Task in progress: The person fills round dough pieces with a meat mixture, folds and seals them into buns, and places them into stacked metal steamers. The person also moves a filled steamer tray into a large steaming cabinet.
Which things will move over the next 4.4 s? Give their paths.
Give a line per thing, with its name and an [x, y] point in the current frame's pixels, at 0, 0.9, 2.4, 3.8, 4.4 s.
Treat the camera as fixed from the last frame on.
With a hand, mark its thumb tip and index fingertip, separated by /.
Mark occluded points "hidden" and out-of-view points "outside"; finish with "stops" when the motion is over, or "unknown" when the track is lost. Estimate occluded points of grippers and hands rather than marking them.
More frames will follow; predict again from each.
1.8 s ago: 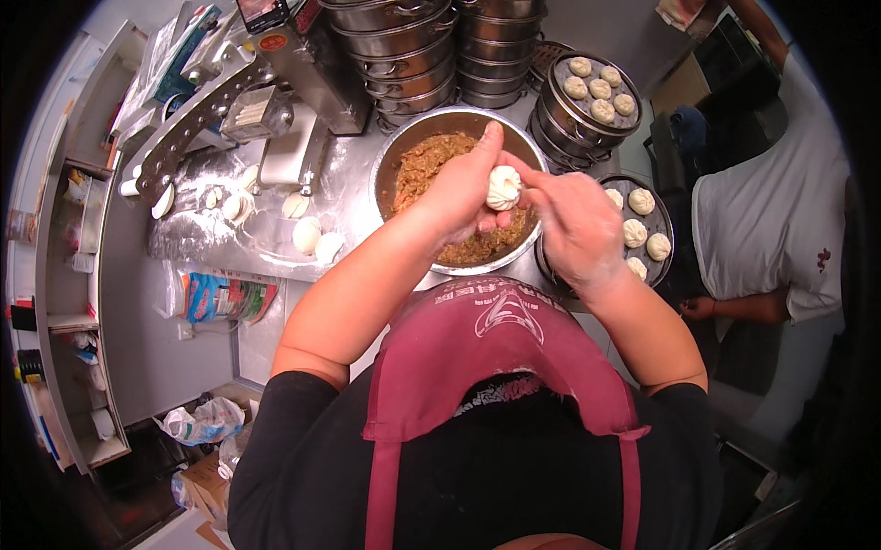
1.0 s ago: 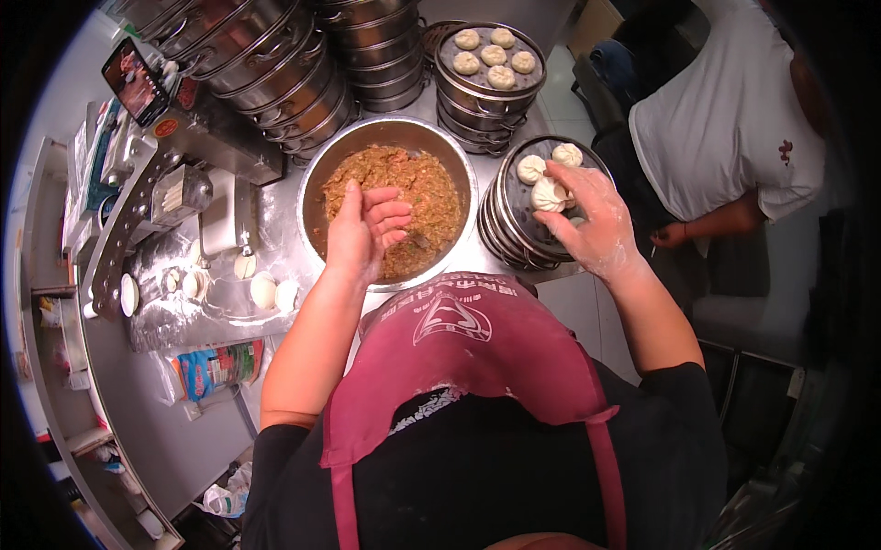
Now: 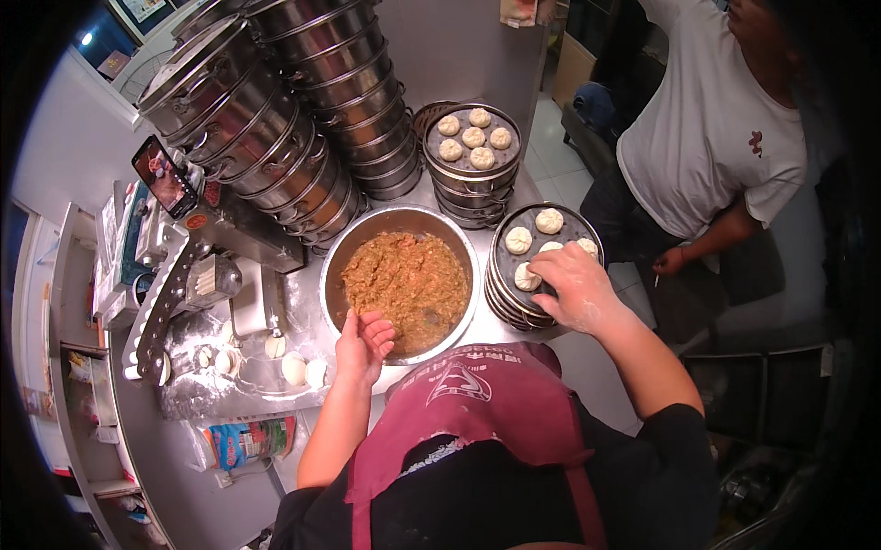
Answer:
left hand: [348, 312]/[376, 315] [320, 340]/[345, 342] [733, 322]/[728, 343] [774, 347]/[768, 359] [766, 352]/[759, 358]
right hand: [544, 299]/[539, 271] [598, 253]/[609, 241] [624, 496]/[621, 500] unknown

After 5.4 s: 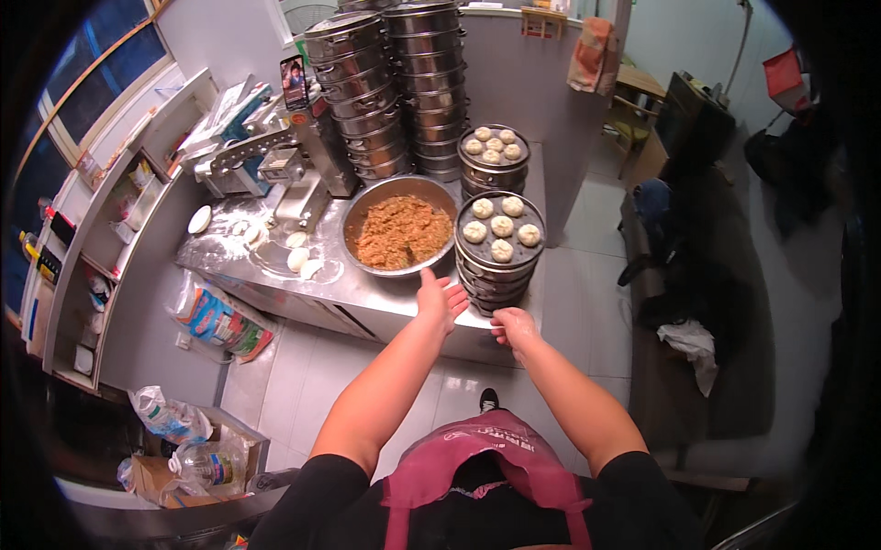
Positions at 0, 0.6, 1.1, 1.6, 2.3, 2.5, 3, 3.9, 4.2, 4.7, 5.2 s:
pleated white bun: [475, 231] [473, 228] [351, 301] [325, 385] [312, 415] [308, 422] [305, 432] [310, 424] [314, 421] [320, 415] [318, 414]
round metal steamer tray of buns: [500, 230] [501, 229] [388, 284] [352, 364] [336, 397] [332, 401] [326, 410] [333, 404] [336, 402] stops
left hand: [422, 270]/[449, 281] [438, 256]/[462, 261] [342, 322]/[361, 311] [321, 407]/[337, 402] [310, 437]/[326, 430] [308, 443]/[322, 441] [306, 449]/[319, 449] [309, 441]/[322, 431] [312, 443]/[327, 432] [317, 438]/[330, 430] [316, 435]/[329, 426]
right hand: [496, 313]/[493, 317] [474, 294]/[472, 295] [488, 302]/[491, 303] [495, 298]/[496, 297] [503, 291]/[502, 290] [508, 288]/[508, 286] stops

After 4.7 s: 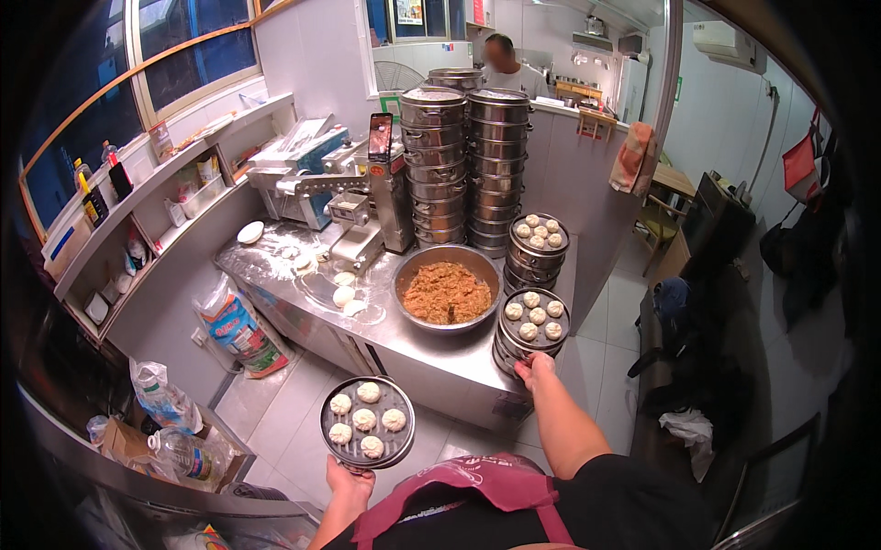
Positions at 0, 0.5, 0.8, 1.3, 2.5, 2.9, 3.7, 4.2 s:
round metal steamer tray of buns: [366, 421] [367, 419] [365, 424] [364, 422] outside outside hidden hidden
left hand: [329, 454]/[346, 449] [330, 451]/[346, 445] [333, 451]/[343, 449] [332, 450]/[346, 446] [638, 499]/[581, 530] [568, 369]/[547, 411] [402, 265]/[405, 288] [352, 191]/[362, 200]
right hand: [531, 354]/[527, 354] [532, 352]/[528, 353] [529, 350]/[525, 355] [530, 353]/[527, 356] outside outside outside [387, 195]/[388, 199]

